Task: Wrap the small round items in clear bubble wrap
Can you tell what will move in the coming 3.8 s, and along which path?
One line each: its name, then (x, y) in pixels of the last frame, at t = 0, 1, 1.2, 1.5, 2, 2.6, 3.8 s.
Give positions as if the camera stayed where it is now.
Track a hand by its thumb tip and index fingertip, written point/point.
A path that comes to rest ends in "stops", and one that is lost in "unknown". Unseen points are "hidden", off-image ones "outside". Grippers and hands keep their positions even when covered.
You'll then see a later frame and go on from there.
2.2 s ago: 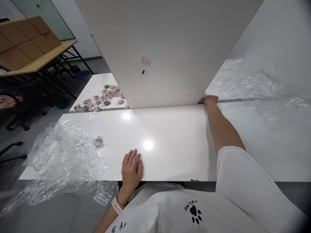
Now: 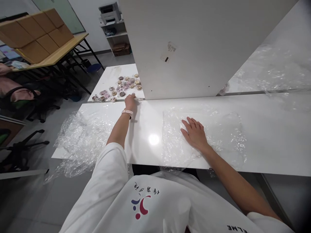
clear bubble wrap sheet: (204, 137) (201, 140) (200, 141) (200, 138) (203, 135) (203, 138) (196, 137)
small pink round item: hidden (187, 161) (187, 161) (187, 161) (197, 157) (189, 157) (193, 150)
small pale round item: hidden (195, 176) (195, 176) (195, 176) (207, 166) (203, 161) (208, 153)
left hand: (133, 100)/(136, 98) (156, 167)/(165, 165) (166, 168)/(169, 163) (174, 150)/(172, 151) (179, 138)/(183, 134) (180, 137)/(176, 135) (179, 129)/(180, 131)
right hand: (183, 129)/(182, 122) (181, 171)/(177, 167) (190, 169)/(186, 169) (203, 160)/(201, 162) (192, 154)/(191, 144) (196, 141)/(196, 140) (205, 140)/(201, 138)

